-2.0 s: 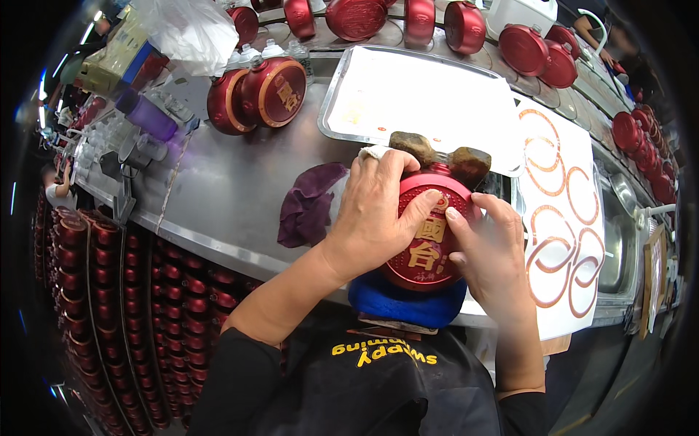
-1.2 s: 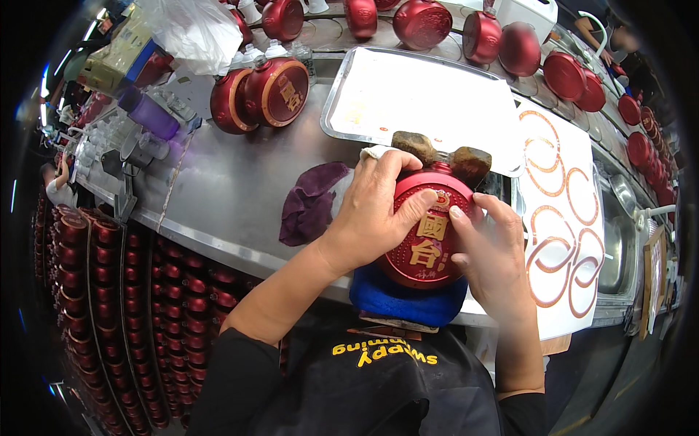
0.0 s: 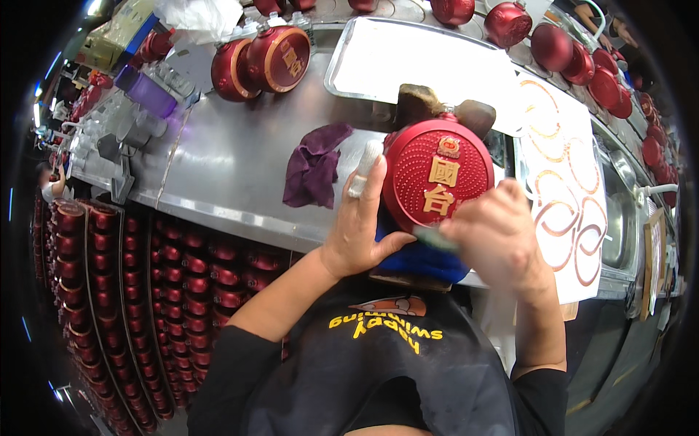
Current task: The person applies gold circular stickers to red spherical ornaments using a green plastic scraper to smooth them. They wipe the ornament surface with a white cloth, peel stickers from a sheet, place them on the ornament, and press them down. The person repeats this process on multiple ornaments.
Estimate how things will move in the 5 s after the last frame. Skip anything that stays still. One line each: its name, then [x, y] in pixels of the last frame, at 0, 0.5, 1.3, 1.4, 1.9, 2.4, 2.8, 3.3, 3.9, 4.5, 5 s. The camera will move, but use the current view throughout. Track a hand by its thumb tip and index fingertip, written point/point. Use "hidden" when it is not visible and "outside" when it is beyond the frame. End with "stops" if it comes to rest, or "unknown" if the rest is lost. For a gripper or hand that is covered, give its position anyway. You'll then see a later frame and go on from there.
green plastic scraper: [434, 237] [433, 197] [497, 236] stops
gold ring sticker: [538, 107] [538, 107] [538, 107] [538, 96] [548, 93] [554, 135] [591, 174] [449, 150] [431, 117] [434, 123] [437, 121]
left hand: [412, 243]/[379, 160] [401, 247]/[377, 151] [383, 258]/[384, 213] [382, 256]/[381, 209] [387, 240]/[389, 192] [387, 210]/[383, 162] [558, 176]/[569, 110] [423, 151]/[408, 149] [406, 127]/[393, 133] [405, 134]/[392, 141] [410, 132]/[396, 137]
right hand: [455, 240]/[451, 228] [448, 204]/[440, 188] [543, 101]/[543, 85] [544, 101]/[547, 88] [559, 88]/[561, 87] [556, 130]/[560, 132] [580, 160]/[595, 164] [474, 159]/[489, 164] [466, 132]/[479, 137] [464, 172]/[466, 139] [467, 172]/[469, 138]

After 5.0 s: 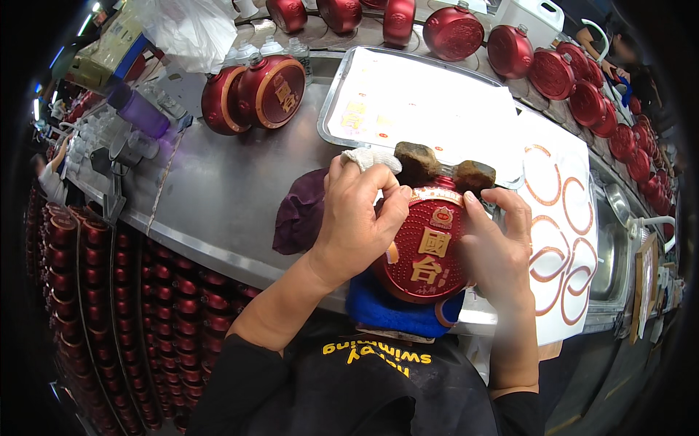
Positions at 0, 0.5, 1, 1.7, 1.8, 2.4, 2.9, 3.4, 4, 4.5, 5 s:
gold ring sticker: [434, 194] [432, 194] [429, 194] [422, 193] [423, 193] [420, 196] [411, 201] stops
left hand: [404, 193]/[390, 197] [406, 191]/[391, 196] [400, 194]/[384, 198] [400, 202]/[386, 201] [401, 203]/[387, 202] [406, 204]/[389, 210] [395, 241]/[371, 234] [380, 263]/[367, 250] [382, 204]/[380, 202] [392, 228]/[387, 209] [390, 235]/[383, 205]
right hand: [459, 234]/[465, 199] [452, 233]/[456, 198] [451, 234]/[456, 196] [449, 227]/[445, 189] [450, 227]/[445, 188] [440, 231]/[433, 190] [443, 227]/[434, 188] stops

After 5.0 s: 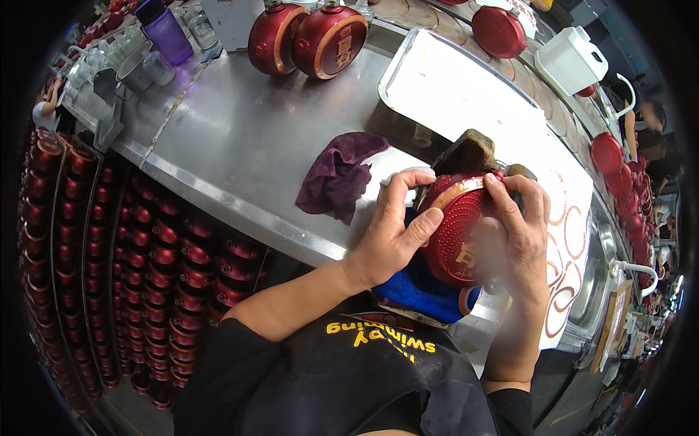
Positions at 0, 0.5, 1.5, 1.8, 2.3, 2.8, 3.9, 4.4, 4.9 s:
left hand: [439, 214]/[428, 184] [434, 241]/[418, 210] [433, 228]/[422, 236] [429, 234]/[416, 234] [435, 244]/[422, 241] [431, 242]/[415, 241] [452, 191]/[438, 172] [457, 184]/[443, 171] [432, 223]/[425, 187]

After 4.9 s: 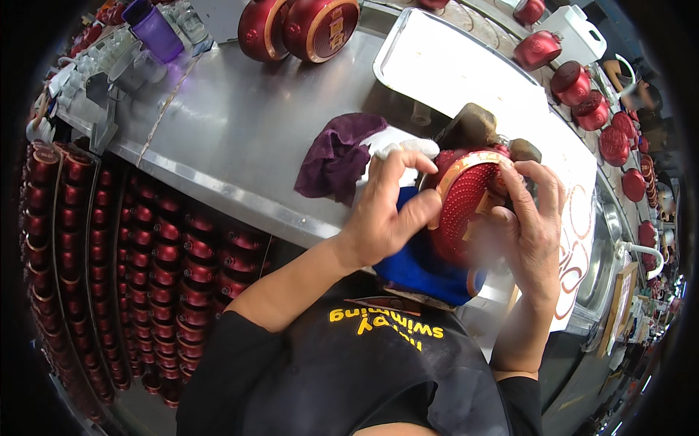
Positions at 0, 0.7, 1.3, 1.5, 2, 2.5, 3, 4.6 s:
left hand: [435, 202]/[426, 165] [444, 256]/[447, 197] [435, 278]/[439, 228] [427, 220]/[426, 177] [451, 174]/[435, 150] [449, 194]/[440, 151] [443, 196]/[442, 147] [444, 219]/[428, 157]
right hand: [494, 208]/[503, 164] [487, 236]/[504, 196] [490, 243]/[506, 203] [483, 249]/[495, 210] [462, 259]/[468, 221] [462, 263]/[466, 223] [445, 264]/[438, 225] [506, 245]/[514, 200]

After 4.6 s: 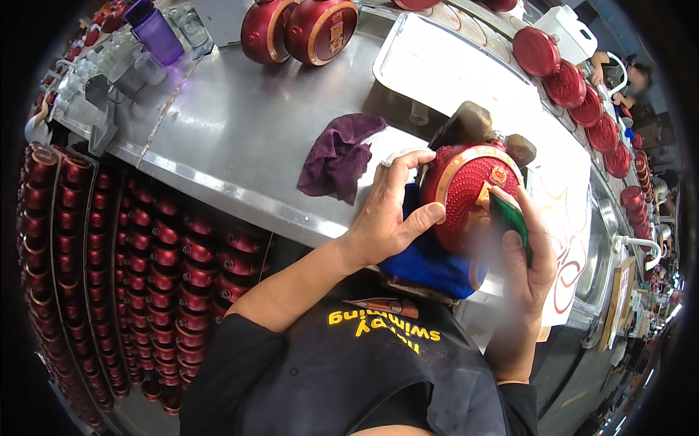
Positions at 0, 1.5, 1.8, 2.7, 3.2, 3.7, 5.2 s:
green plastic scraper: [509, 221] [476, 236] [473, 235] [475, 237] [475, 236] [472, 236] [457, 228]
left hand: [446, 213]/[428, 154] [424, 232]/[428, 218] [427, 235]/[429, 215] [432, 238]/[435, 213] [430, 228]/[432, 206] [430, 234]/[433, 215] [430, 219]/[425, 203]
right hand: [506, 236]/[512, 192] [483, 237]/[480, 205] [479, 236]/[473, 205] [482, 239]/[476, 207] [482, 238]/[478, 206] [482, 239]/[475, 206] [463, 258]/[446, 230]

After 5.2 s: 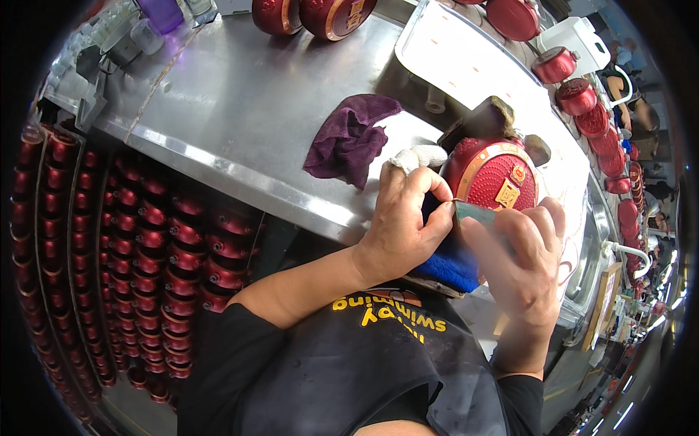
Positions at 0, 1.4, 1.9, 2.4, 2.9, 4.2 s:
green plastic scraper: [478, 223] [492, 219] [508, 233] [527, 239] [529, 241] [524, 229]
left hand: [444, 210]/[442, 194] [447, 211]/[442, 195] [450, 218]/[452, 209] [453, 201]/[440, 165] [456, 206]/[447, 160] [457, 215]/[449, 150]
right hand: [480, 254]/[469, 224] [489, 249]/[479, 220] [507, 245]/[516, 222] [522, 240]/[539, 222] [525, 239]/[539, 222] [528, 233]/[529, 219]

